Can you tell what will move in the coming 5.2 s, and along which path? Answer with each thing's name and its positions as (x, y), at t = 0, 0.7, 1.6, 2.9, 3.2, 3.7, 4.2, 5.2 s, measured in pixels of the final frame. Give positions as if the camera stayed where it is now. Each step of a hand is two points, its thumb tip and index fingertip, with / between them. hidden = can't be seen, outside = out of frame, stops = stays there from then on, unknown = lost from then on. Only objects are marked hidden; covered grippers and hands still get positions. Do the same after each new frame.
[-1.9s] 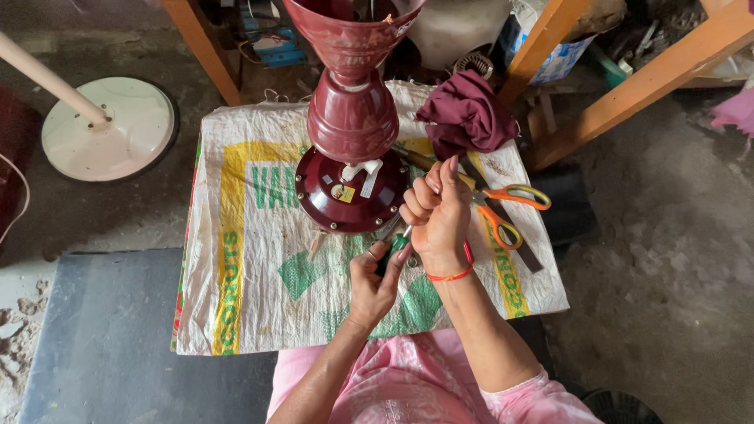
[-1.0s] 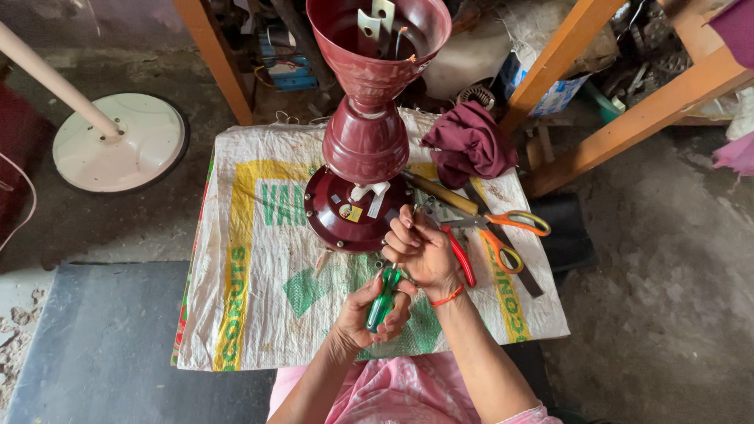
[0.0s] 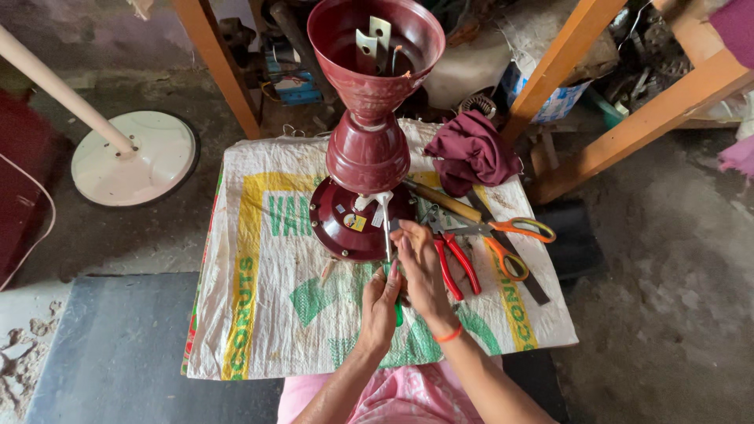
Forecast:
green-handled screwdriver: (390, 264) (413, 245) (411, 241) (411, 240) (410, 239) (411, 239) stops
left hand: (395, 264)/(403, 281) (373, 217)/(339, 184) (372, 200)/(357, 176) stops
right hand: (408, 238)/(401, 226) (434, 265)/(433, 253) (428, 264)/(430, 251) (427, 264)/(430, 251) (427, 264)/(430, 252) (427, 263)/(430, 251) (431, 261)/(432, 249) (442, 249)/(433, 247)

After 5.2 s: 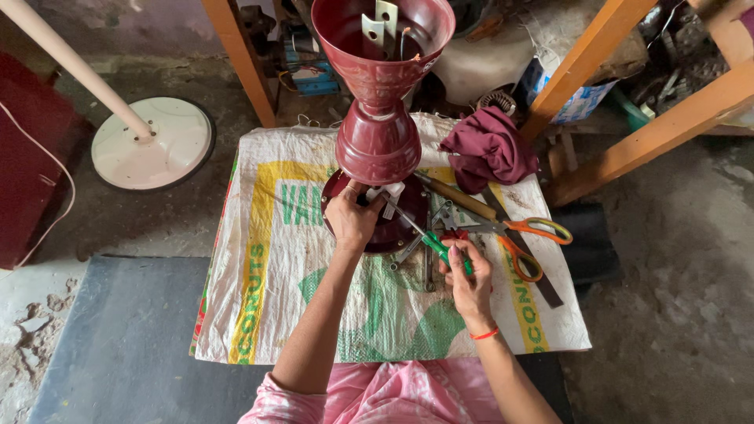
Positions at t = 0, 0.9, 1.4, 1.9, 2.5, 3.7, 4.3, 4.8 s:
right hand: (452, 250)/(443, 248) (444, 252)/(444, 238) (447, 242)/(448, 230) (437, 245)/(446, 239) (440, 237)/(447, 236) (434, 240)/(439, 242) stops

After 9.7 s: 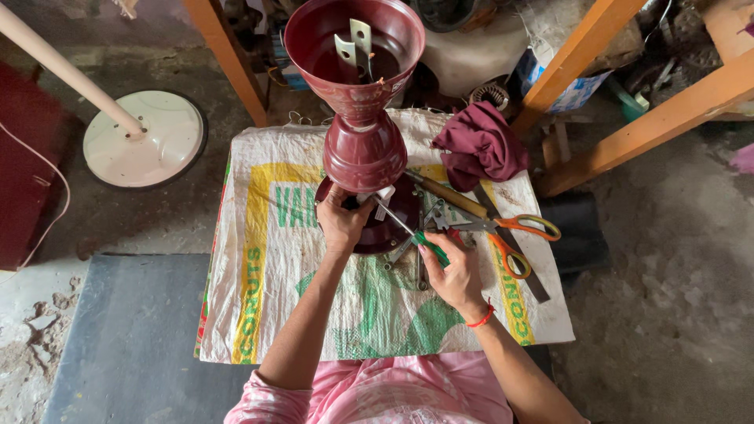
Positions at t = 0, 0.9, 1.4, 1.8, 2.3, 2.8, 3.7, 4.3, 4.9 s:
right hand: (423, 248)/(424, 236) (422, 250)/(413, 232) (418, 252)/(409, 232) (416, 247)/(409, 235) (417, 247)/(409, 236) (413, 253)/(419, 244) (428, 242)/(429, 230) (423, 249)/(418, 231) (415, 258)/(412, 235)

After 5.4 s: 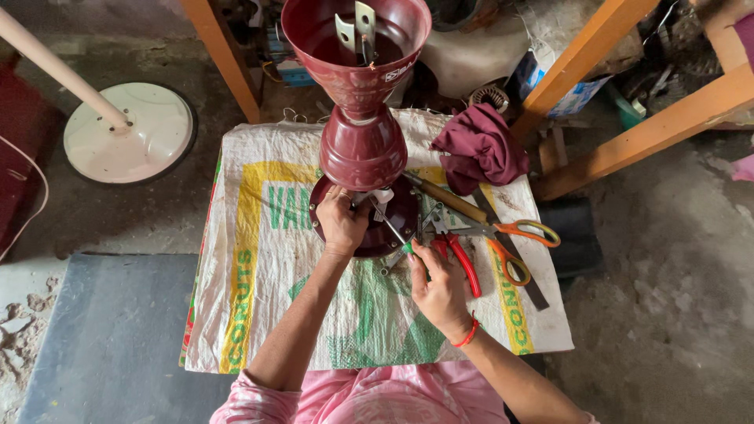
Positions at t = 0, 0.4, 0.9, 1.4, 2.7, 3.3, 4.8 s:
green-handled screwdriver: (406, 245) (378, 245) (384, 243) (387, 253) (471, 233) (481, 250) (481, 250)
left hand: (373, 198)/(360, 186) (371, 201)/(362, 187) (372, 200)/(359, 190) (367, 202)/(359, 187) (401, 199)/(348, 180) (376, 215)/(357, 173) (341, 177)/(345, 166)
right hand: (414, 258)/(414, 242) (412, 262)/(412, 242) (412, 258)/(412, 243) (414, 255)/(412, 244) (437, 239)/(454, 214) (446, 226)/(454, 212) (444, 222)/(454, 214)

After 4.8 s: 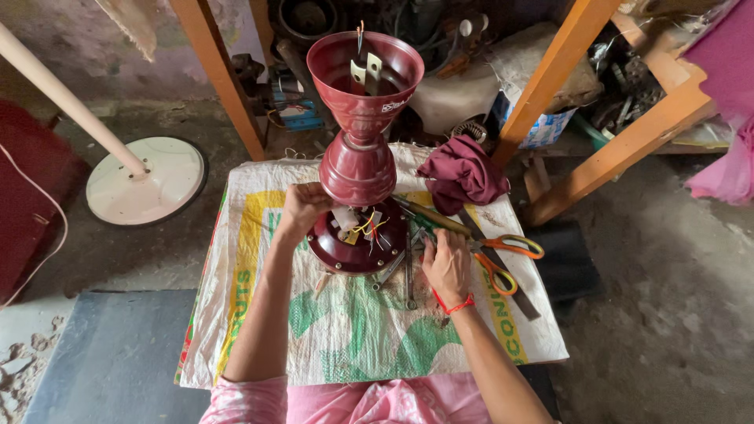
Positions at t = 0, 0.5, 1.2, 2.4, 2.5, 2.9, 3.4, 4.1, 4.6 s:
maroon ceiling fan motor with rod and canopies: (358, 168) (356, 169) (361, 173) (349, 163) (353, 163) (351, 161) (353, 151) (347, 142) (349, 145)
left hand: (332, 202)/(336, 192) (344, 186)/(341, 181) (335, 191)/(339, 175) (359, 205)/(356, 193) (360, 205)/(357, 192) (359, 206)/(357, 193) (359, 202)/(355, 194) (358, 195)/(352, 193) (360, 196)/(355, 193)
right hand: (428, 239)/(437, 232) (373, 197)/(367, 188) (367, 194)/(354, 169) (371, 186)/(365, 179) (371, 185)/(370, 180) (372, 191)/(367, 188) stops

